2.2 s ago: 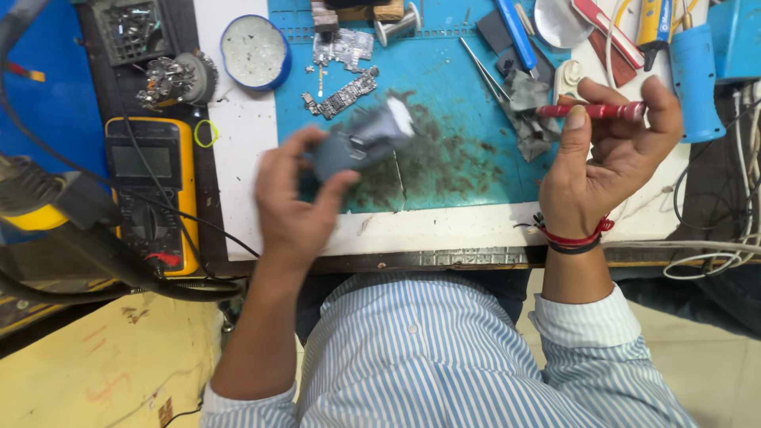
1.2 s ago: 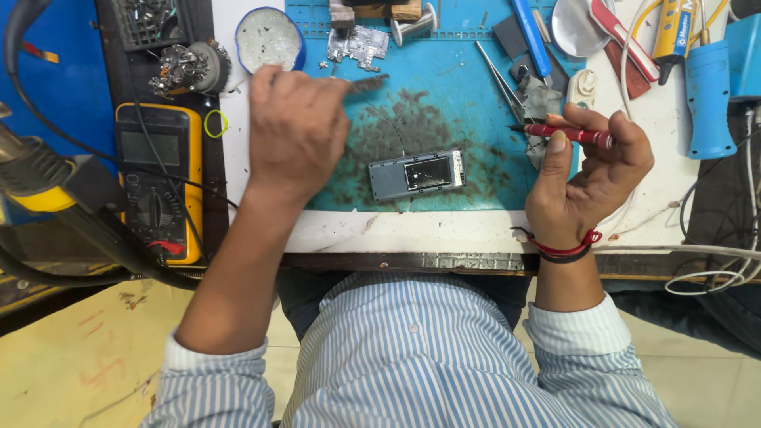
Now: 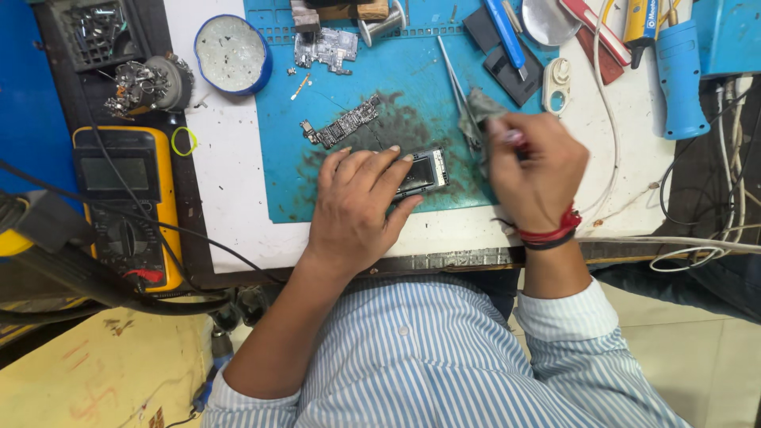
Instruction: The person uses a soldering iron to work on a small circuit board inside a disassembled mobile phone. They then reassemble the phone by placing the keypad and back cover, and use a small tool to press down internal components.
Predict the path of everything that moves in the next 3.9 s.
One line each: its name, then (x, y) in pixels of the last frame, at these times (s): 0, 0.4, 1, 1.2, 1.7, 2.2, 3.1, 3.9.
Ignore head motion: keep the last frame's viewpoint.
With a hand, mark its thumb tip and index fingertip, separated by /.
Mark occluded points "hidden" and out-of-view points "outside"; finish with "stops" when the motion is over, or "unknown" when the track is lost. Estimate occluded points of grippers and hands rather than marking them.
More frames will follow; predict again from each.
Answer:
red precision screwdriver: (511, 138) (695, 101) (516, 126) (523, 126) (472, 180) (467, 188) (472, 185) (456, 193)
crumpled grey cloth: (479, 121) (630, 50) (569, 50) stops
left hand: (417, 202)/(405, 160) (414, 200)/(402, 158) (414, 201)/(405, 158) (413, 200)/(404, 156) (407, 204)/(401, 184) (402, 203)/(400, 188) (412, 201)/(411, 175) (407, 205)/(409, 179)
right hand: (503, 123)/(508, 126) (666, 70)/(664, 63) (516, 126)/(556, 107) (528, 130)/(566, 118) (483, 175)/(519, 146) (475, 190)/(513, 165) (483, 188)/(494, 164) (454, 206)/(498, 203)

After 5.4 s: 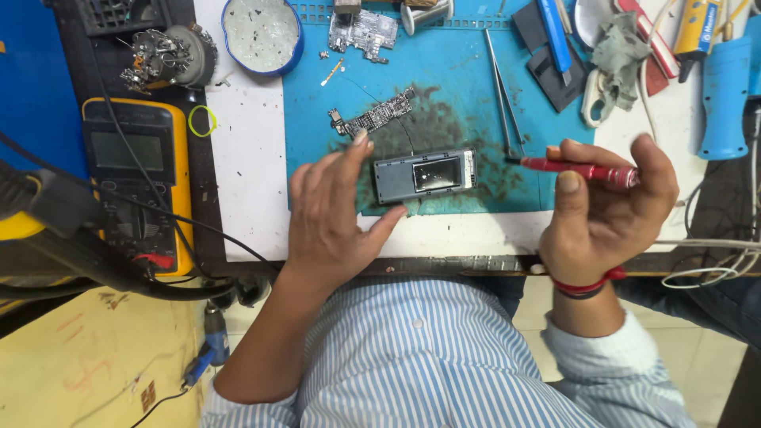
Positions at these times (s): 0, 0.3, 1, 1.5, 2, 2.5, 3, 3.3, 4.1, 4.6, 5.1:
red precision screwdriver: (574, 170) (546, 165) (558, 149) (553, 127) (541, 158) (616, 145) (717, 98) (710, 130) (553, 167) (553, 172) (551, 165)
long narrow circuit board: (373, 115) (373, 115) (373, 115) (373, 115) (373, 115) (373, 115) (373, 115) (382, 113) (399, 126) (423, 137) (423, 137)
metal tweezers: (503, 93) (503, 93) (503, 93) (503, 93) (499, 104) (639, 64) hidden hidden (646, 126) stops
blue utility knife: (554, 36) (554, 36) (554, 36) (554, 36) (554, 36) (554, 36) outside outside outside stops
dark phone cover with cutout: (556, 76) (556, 76) (556, 76) (556, 76) (556, 76) (556, 76) (624, 63) (618, 89) (543, 111) stops
plain dark phone cover: (531, 26) (531, 26) (531, 26) (531, 26) (531, 26) (531, 26) (629, 0) (629, 14) (510, 73) stops
wide silver circuit board: (363, 33) (363, 33) (363, 33) (363, 33) (363, 33) (363, 33) (363, 33) (363, 33) (363, 33) (363, 39) (363, 54)
left hand: (404, 211)/(363, 138) (403, 203)/(365, 132) (403, 197)/(368, 126) (404, 199)/(378, 140) (406, 207)/(383, 147) (409, 210)/(392, 152) (379, 185)/(373, 145) (367, 144)/(368, 109) (384, 140)/(380, 118) (376, 58)/(347, 33) (391, 87)/(391, 62)
right hand: (566, 171)/(624, 148) (554, 171)/(619, 156) (566, 156)/(635, 144) (530, 131)/(550, 114) (519, 153)/(536, 143) (598, 126)/(614, 111) (650, 80)/(671, 73) (641, 103)/(668, 99) (536, 154)/(547, 145) (534, 155)/(544, 149) (530, 150)/(540, 149)

